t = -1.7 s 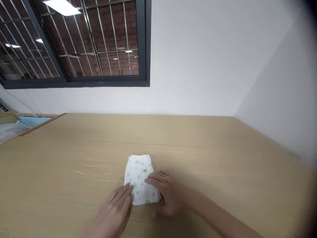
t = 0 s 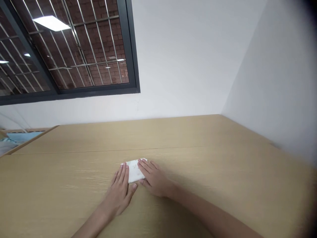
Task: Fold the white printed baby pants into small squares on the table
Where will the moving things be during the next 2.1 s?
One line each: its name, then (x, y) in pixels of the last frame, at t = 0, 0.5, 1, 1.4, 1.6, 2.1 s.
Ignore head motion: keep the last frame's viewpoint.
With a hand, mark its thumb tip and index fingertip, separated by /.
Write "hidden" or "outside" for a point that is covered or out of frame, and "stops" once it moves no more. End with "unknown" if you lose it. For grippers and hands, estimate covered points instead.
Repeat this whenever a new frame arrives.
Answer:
left hand: (134, 185)/(129, 167) (125, 171)/(127, 166) unknown
right hand: (141, 181)/(137, 165) (144, 165)/(137, 159) (134, 161)/(135, 151) (122, 194)/(113, 183) (126, 199)/(115, 193) (135, 167)/(129, 159)

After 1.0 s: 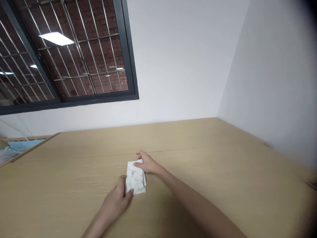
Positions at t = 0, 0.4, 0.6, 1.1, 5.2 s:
white printed baby pants: (136, 177) (134, 175) (134, 175) (134, 175) (107, 222)
right hand: (135, 164)/(135, 154) (123, 194)/(114, 184) (127, 199)/(117, 194) (135, 169)/(129, 162) (148, 208)/(142, 208)

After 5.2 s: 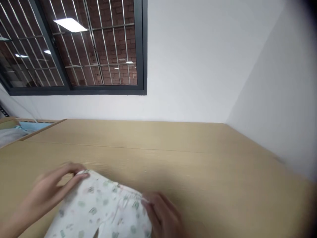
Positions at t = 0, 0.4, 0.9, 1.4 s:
white printed baby pants: (106, 210) (136, 186) (133, 171) (135, 173)
right hand: (147, 205)/(141, 203) (157, 160)/(152, 162) (152, 144)/(150, 145) (151, 144)/(149, 145)

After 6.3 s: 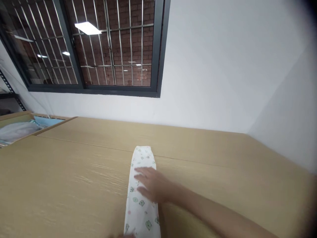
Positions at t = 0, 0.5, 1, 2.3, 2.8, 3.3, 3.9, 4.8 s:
white printed baby pants: (142, 195) (142, 195) (152, 206) (147, 186) (148, 190) (150, 187) (148, 172) (147, 170)

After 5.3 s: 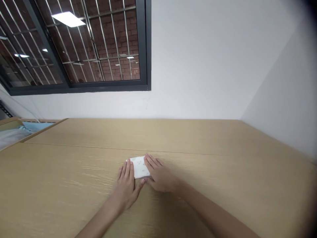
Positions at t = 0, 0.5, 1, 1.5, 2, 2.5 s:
left hand: (142, 181)/(133, 163) (129, 168)/(132, 161) (138, 174)/(134, 165) (151, 200)/(156, 187) (153, 206)/(156, 180) (146, 185)/(147, 173)
right hand: (146, 178)/(144, 159) (150, 164)/(143, 159) (149, 154)/(152, 148) (138, 175)/(131, 162) (143, 171)/(135, 164) (151, 158)/(147, 151)

